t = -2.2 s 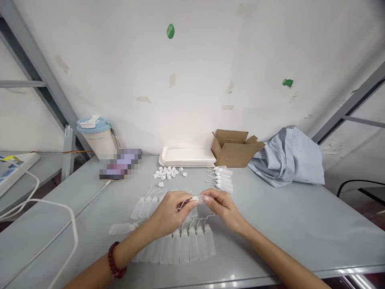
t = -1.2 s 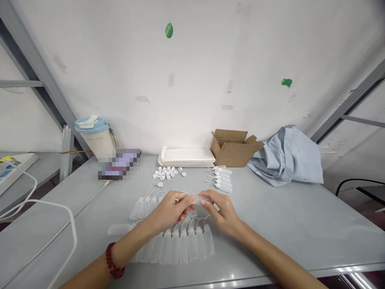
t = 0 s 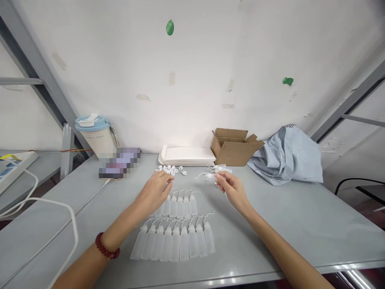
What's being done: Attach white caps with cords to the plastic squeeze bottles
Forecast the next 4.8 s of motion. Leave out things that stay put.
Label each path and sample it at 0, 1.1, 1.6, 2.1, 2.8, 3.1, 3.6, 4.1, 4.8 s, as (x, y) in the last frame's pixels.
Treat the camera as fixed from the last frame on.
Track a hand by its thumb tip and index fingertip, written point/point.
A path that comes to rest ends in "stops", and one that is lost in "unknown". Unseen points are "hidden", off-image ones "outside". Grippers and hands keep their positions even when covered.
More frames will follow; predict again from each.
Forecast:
translucent plastic squeeze bottle: (216, 177) (225, 176) (223, 178) (225, 180) stops
translucent plastic squeeze bottle: (193, 206) (193, 206) (193, 206) (193, 206) (194, 205) (194, 205) (199, 204) (202, 192) (203, 193)
small white cap: (208, 176) (217, 175) (216, 177) hidden hidden hidden hidden hidden hidden
small white cap: hidden (162, 182) (165, 180) (175, 184) (179, 186) (180, 187) (181, 188) (186, 192) (191, 193)
left hand: (172, 182)/(175, 183) (160, 182)/(163, 184) (164, 181)/(167, 181) (176, 185)/(178, 183) (178, 188)/(181, 187) (179, 188)/(181, 187) (182, 190)/(183, 189) (190, 192)/(187, 192) (192, 190)/(192, 195)
right hand: (217, 175)/(214, 179) (226, 175)/(224, 172) (223, 174)/(223, 175) (200, 197)/(203, 201) (194, 204)/(201, 206) (197, 205)/(203, 208) (198, 207)/(205, 209) (201, 194)/(204, 193) (204, 194)/(201, 192)

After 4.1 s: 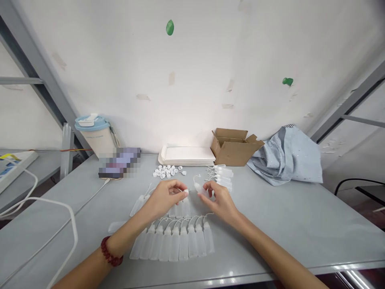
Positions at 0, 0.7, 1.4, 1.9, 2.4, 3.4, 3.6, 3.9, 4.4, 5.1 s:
small white cap: (186, 192) (190, 192) (190, 193) (190, 193) (192, 195) stops
left hand: (190, 192)/(187, 192) (192, 189)/(191, 194) (195, 191)/(192, 191) (194, 194)/(193, 190) (194, 192)/(191, 205) (194, 191)/(190, 211) (195, 193)/(190, 210) (194, 198)/(195, 206) (193, 195)/(192, 204) (194, 198)/(190, 208)
right hand: (201, 194)/(204, 193) (203, 194)/(201, 192) (202, 197)/(203, 196) (199, 198)/(203, 197) (201, 199)/(202, 198) (202, 200)/(201, 195) (202, 200)/(200, 195) (204, 194)/(201, 200) (200, 195)/(198, 195) (203, 194)/(200, 199)

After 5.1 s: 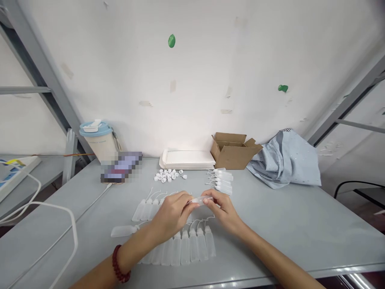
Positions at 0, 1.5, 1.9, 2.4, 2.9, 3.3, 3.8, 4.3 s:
translucent plastic squeeze bottle: (203, 200) (204, 200) (218, 180) (226, 177) (225, 181) stops
small white cap: (195, 200) (198, 201) (210, 180) (218, 177) (217, 180) (218, 180) hidden hidden
small white cap: hidden hidden hidden hidden hidden hidden (164, 181) (173, 183)
left hand: (195, 202)/(191, 212) (197, 205)/(193, 211) (169, 183)/(172, 182) (163, 180)/(169, 179) (156, 186)/(168, 181) (162, 183)/(167, 186) (163, 186)/(165, 189) (175, 184)/(178, 182)
right hand: (204, 198)/(202, 203) (206, 195)/(205, 201) (218, 179)/(217, 180) (228, 178)/(227, 176) (227, 183)/(225, 180) (227, 183)/(225, 180) (205, 196)/(201, 198) (195, 214)/(187, 215)

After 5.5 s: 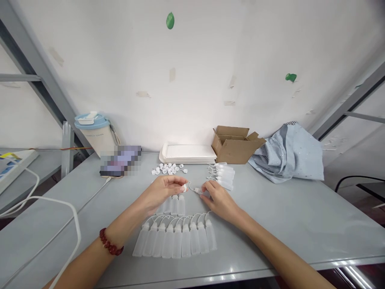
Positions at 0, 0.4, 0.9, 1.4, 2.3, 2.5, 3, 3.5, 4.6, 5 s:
small white cap: (183, 188) (184, 187) (191, 186) (191, 190) (193, 194) (195, 195) (195, 194) (195, 193) (197, 194) (197, 198)
left hand: (188, 188)/(187, 183) (189, 187)/(185, 183) (192, 187)/(188, 183) (193, 192)/(191, 187) (195, 191)/(192, 199) (196, 195)/(194, 200) (196, 192)/(196, 199) (196, 190)/(191, 207) (198, 195)/(195, 211) (199, 200)/(191, 212)
right hand: (204, 195)/(203, 194) (204, 186)/(205, 188) (201, 196)/(203, 195) (201, 196)/(205, 197) (203, 195)/(205, 199) (203, 193)/(205, 197) (203, 190)/(207, 192) (202, 198)/(201, 193) (205, 194)/(200, 191) (206, 191)/(203, 197)

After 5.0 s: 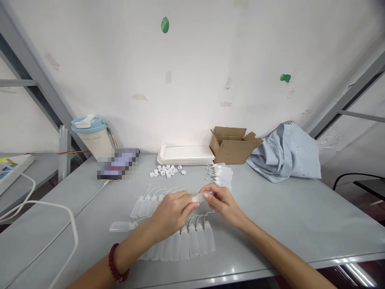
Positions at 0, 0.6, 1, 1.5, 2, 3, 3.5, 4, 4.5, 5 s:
translucent plastic squeeze bottle: (203, 197) (202, 194) (203, 196) (204, 198) (203, 196) (225, 177) (225, 179) stops
small white cap: (195, 199) (195, 196) (195, 197) (196, 199) (196, 198) (216, 176) (217, 177) (216, 178) hidden hidden
left hand: (196, 201)/(189, 214) (195, 196)/(191, 211) (197, 195)/(192, 214) (195, 203)/(192, 214) (194, 202)/(193, 205) (168, 179)/(175, 177) (170, 180)/(175, 181) (168, 181)/(174, 185) (175, 181)/(180, 182) (180, 186)/(186, 187)
right hand: (204, 193)/(201, 198) (202, 192)/(199, 193) (202, 196)/(198, 195) (203, 194)/(204, 203) (202, 190)/(204, 201) (224, 176)/(222, 175) (224, 182)/(223, 180) (222, 181)/(221, 179) (211, 222)/(226, 220) (213, 230)/(227, 232)

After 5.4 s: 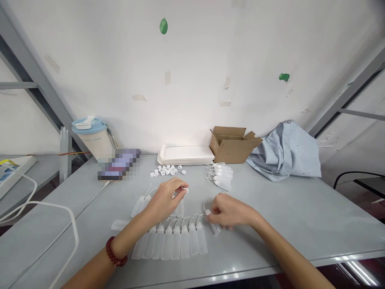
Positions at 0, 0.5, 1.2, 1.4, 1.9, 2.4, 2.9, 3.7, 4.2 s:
translucent plastic squeeze bottle: (214, 222) (207, 206) (204, 200) (203, 199) (203, 198) (204, 200) stops
small white cap: (186, 189) (193, 197) (197, 197) (197, 195) (196, 197) stops
left hand: (186, 189)/(188, 190) (194, 196)/(195, 195) (198, 196)/(199, 197) (196, 194)/(197, 195) (198, 195)/(192, 209) (198, 199)/(198, 207) (195, 201)/(202, 204) (197, 202)/(199, 205) (198, 193)/(195, 211)
right hand: (213, 219)/(226, 224) (206, 204)/(211, 208) (201, 201)/(198, 204) (201, 198)/(198, 198) (200, 198)/(199, 198) (198, 202)/(200, 202) (201, 195)/(203, 204) (200, 194)/(203, 200) (199, 197)/(200, 200)

